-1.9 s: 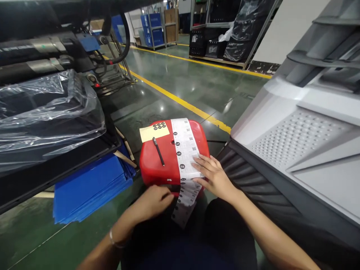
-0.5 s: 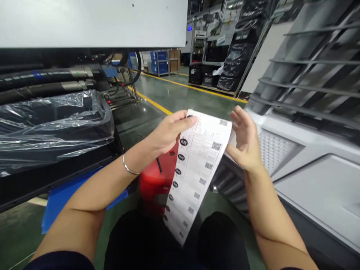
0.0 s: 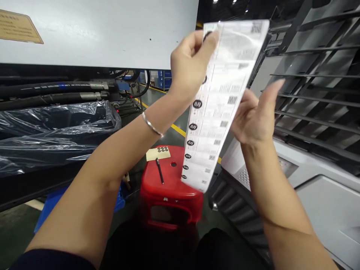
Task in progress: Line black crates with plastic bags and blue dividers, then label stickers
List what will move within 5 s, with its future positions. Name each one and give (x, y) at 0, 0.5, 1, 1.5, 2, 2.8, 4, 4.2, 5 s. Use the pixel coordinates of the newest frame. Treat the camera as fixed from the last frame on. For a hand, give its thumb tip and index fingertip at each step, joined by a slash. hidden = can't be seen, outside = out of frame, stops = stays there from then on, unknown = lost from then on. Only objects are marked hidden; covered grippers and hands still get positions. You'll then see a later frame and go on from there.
long white label strip: (220, 105) (196, 153) (191, 176) (190, 168) (185, 173) (182, 175) (186, 172) stops
black pen: (160, 171) (160, 171) (160, 171) (160, 171) (160, 171) (157, 165) (222, 175) (213, 190) (209, 192)
left hand: (212, 38)/(208, 53) (172, 85)/(171, 85) (178, 194)/(175, 199) (182, 177)/(181, 181) (176, 180)/(177, 175) (177, 187)/(180, 186) (182, 186)/(183, 183) stops
right hand: (257, 87)/(220, 90) (206, 169)/(205, 170) (193, 167)/(195, 166) (196, 158)/(200, 163) (190, 182)/(196, 176) (152, 164)/(156, 166) (212, 169)/(209, 168) (203, 183)/(206, 185) (194, 184)/(204, 188)

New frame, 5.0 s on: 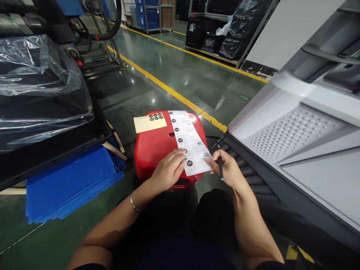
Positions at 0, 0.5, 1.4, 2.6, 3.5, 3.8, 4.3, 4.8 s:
long white label strip: (189, 143) (184, 142) (178, 139) stops
black pen: (220, 164) (220, 148) (211, 145) (206, 138) (201, 126) (200, 126) (195, 114) (194, 116)
left hand: (185, 163)/(188, 158) (188, 165)/(188, 161) (184, 164)/(185, 161) (188, 169)/(189, 166) stops
right hand: (204, 160)/(214, 162) (206, 140)/(204, 147) (188, 144)/(198, 151) (187, 138)/(196, 144) (182, 127)/(190, 132) (183, 128)/(190, 133) (180, 118)/(187, 121) (180, 119)/(187, 122)

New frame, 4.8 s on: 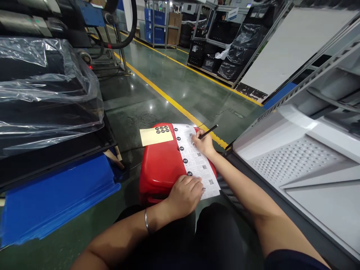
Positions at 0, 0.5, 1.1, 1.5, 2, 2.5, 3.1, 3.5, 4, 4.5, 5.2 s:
long white label strip: (194, 160) (200, 167) (202, 168) (201, 168) (199, 161) (199, 160) (197, 157) (197, 157) (197, 160) (201, 166) (199, 161)
black pen: (206, 133) (222, 134) (214, 141) (213, 142) (213, 131) (209, 134) (205, 123) (204, 122) (221, 135) (218, 168) (221, 146)
left hand: (203, 191)/(203, 187) (204, 199)/(202, 190) (198, 178)/(196, 171) (198, 177)/(196, 172) (197, 175)/(197, 173) (196, 174)/(197, 172) (195, 176)/(197, 172) (194, 175)/(197, 173) (201, 187)/(202, 186) (196, 174)/(196, 167) (197, 179)/(196, 178)
right hand: (192, 136)/(198, 139) (204, 130)/(205, 138) (197, 143)/(204, 149) (197, 144)/(204, 149) (196, 134)/(203, 138) (194, 135)/(200, 140) (190, 124)/(196, 128) (190, 126)/(196, 128) (206, 137)/(207, 141) (210, 173)/(210, 173) (203, 145)/(210, 151)

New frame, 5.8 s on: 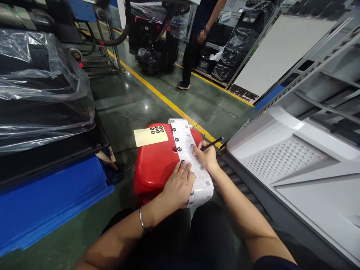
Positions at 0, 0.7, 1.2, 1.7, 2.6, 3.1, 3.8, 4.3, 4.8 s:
long white label strip: (192, 160) (190, 159) (191, 159) (191, 158) (190, 160) (213, 178) (198, 167) (191, 166) (188, 163)
black pen: (210, 146) (201, 132) (206, 124) (197, 124) (195, 123) (252, 152) (219, 170) (219, 159) (215, 164)
right hand: (193, 146)/(201, 151) (189, 136)/(194, 140) (190, 128)/(196, 131) (186, 129)/(190, 131) (184, 128)/(194, 130) (234, 157)/(240, 162) (206, 178)/(216, 180) (197, 159)/(205, 164) (197, 163)/(206, 171)

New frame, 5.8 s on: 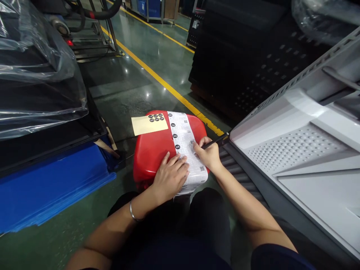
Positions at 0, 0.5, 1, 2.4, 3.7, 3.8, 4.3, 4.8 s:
black pen: (213, 142) (214, 141) (215, 139) (213, 135) (213, 131) (214, 131) (211, 130) (221, 130)
left hand: (188, 172)/(190, 166) (188, 173)/(190, 167) (189, 169)/(190, 163) (188, 166)/(190, 159) stops
right hand: (193, 143)/(202, 149) (196, 142)/(204, 148) (195, 139)/(204, 145) (194, 136)/(203, 142) (195, 132)/(202, 137) (194, 131)/(201, 137) (193, 133)/(201, 138) (198, 129)/(206, 134)

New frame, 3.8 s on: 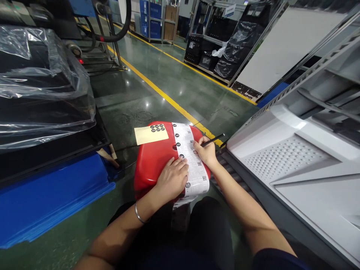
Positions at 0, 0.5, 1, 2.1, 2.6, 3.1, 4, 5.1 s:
long white label strip: (192, 163) (191, 161) (191, 161) (189, 158) (189, 157) (188, 157) (188, 156) (189, 159)
black pen: (211, 141) (208, 140) (217, 140) (205, 136) (206, 134) (203, 135) (201, 127) (227, 165)
left hand: (187, 172)/(189, 166) (187, 172)/(189, 166) (188, 173)/(190, 167) (187, 171)/(188, 164) (192, 183)/(193, 175) (191, 180)/(193, 174) (189, 179)/(191, 171) (193, 170)/(189, 152)
right hand: (193, 141)/(200, 147) (192, 142)/(199, 147) (197, 139)/(203, 144) (189, 139)/(197, 143) (188, 136)/(195, 141) (188, 137)/(195, 141) (187, 130)/(192, 133) (203, 157)/(209, 166)

